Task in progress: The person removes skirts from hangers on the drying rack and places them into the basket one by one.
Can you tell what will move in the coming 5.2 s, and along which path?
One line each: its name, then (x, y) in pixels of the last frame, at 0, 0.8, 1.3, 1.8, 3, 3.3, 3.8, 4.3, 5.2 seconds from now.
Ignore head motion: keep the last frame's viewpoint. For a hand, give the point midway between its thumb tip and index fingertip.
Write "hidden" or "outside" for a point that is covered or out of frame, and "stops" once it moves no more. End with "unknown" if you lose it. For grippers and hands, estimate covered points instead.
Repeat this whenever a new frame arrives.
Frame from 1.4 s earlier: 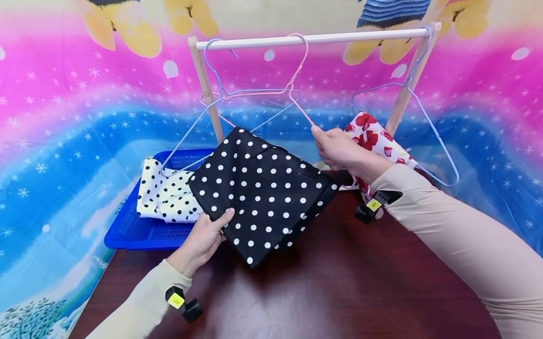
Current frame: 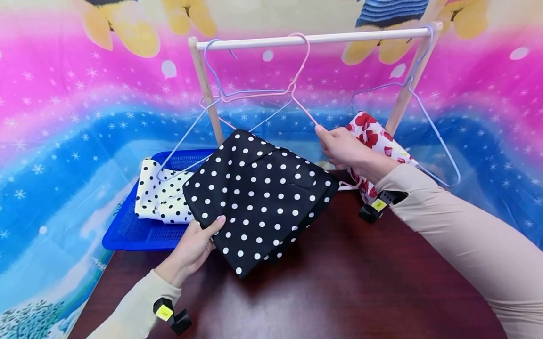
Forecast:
black polka-dot skirt: (256, 199) (260, 200) (257, 200) (255, 200) (253, 199) (259, 199) (265, 198) (272, 198) (267, 197)
pink hanger: (286, 117) (289, 116) (288, 117) (287, 117) (290, 116) (294, 116) (297, 116) (303, 115) (304, 115)
left hand: (228, 215) (231, 216) (225, 217) (220, 217) (218, 222) (222, 221) (228, 220) (237, 218) (228, 219)
right hand: (324, 140) (329, 139) (329, 138) (329, 137) (330, 140) (333, 140) (337, 139) (344, 137) (343, 136)

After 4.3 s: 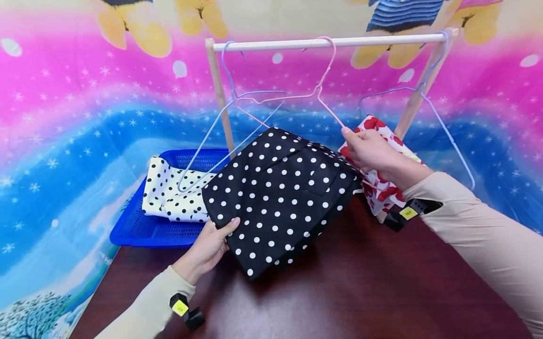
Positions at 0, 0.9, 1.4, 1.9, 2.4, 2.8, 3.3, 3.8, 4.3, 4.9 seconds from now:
black polka-dot skirt: (278, 199) (274, 197) (273, 194) (272, 195) (270, 197) (271, 198) (271, 200) (271, 205) (260, 242) (266, 243)
left hand: (244, 217) (235, 218) (229, 221) (227, 221) (224, 224) (224, 226) (222, 226) (220, 228) (227, 232) (232, 221)

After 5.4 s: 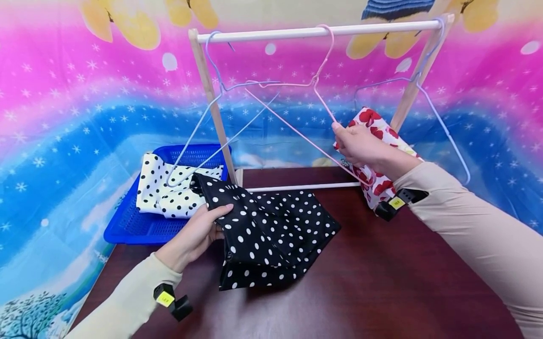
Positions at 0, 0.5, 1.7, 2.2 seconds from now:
black polka-dot skirt: (267, 234) (260, 227) (233, 228) (230, 232)
left hand: (236, 204) (234, 190) (201, 178) (207, 180)

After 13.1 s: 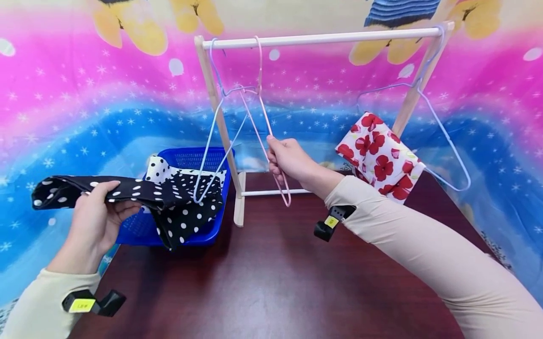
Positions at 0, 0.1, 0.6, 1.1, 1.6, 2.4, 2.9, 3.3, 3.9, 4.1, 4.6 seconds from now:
black polka-dot skirt: (153, 200) (154, 202) (163, 193) (175, 175) (179, 170) (179, 176) (183, 181) (182, 187) (185, 189) stops
pink hanger: (263, 134) (263, 134) (263, 135) (260, 135) (261, 135) (261, 135) (260, 134) (249, 135) (244, 135) stops
left hand: (124, 180) (128, 182) (147, 168) (163, 149) (171, 148) (197, 168) (202, 186) (204, 195) (206, 200) stops
right hand: (273, 149) (273, 149) (274, 149) (271, 150) (272, 150) (271, 150) (271, 150) (258, 152) (244, 154) (243, 154) (239, 155)

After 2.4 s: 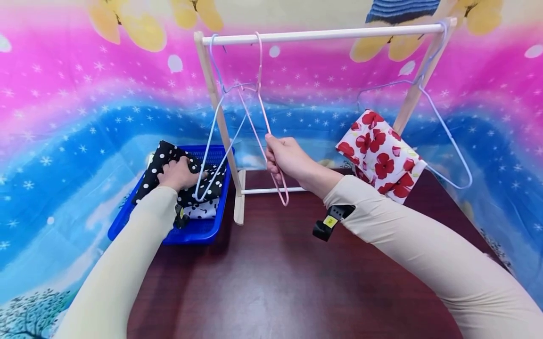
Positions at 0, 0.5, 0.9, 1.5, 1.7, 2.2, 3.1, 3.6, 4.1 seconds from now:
black polka-dot skirt: (178, 174) (182, 179) (181, 185) (184, 188) (185, 187) (187, 188) (185, 192) (182, 196) (182, 196)
pink hanger: (261, 133) (261, 132) (250, 133) (245, 133) (241, 134) (241, 134) (245, 135) (253, 134) (254, 133)
left hand: (197, 167) (201, 184) (204, 193) (205, 198) (205, 199) (205, 200) (199, 191) (203, 184) (208, 185)
right hand: (271, 148) (272, 148) (259, 150) (245, 152) (244, 152) (240, 154) (243, 154) (252, 153) (261, 149)

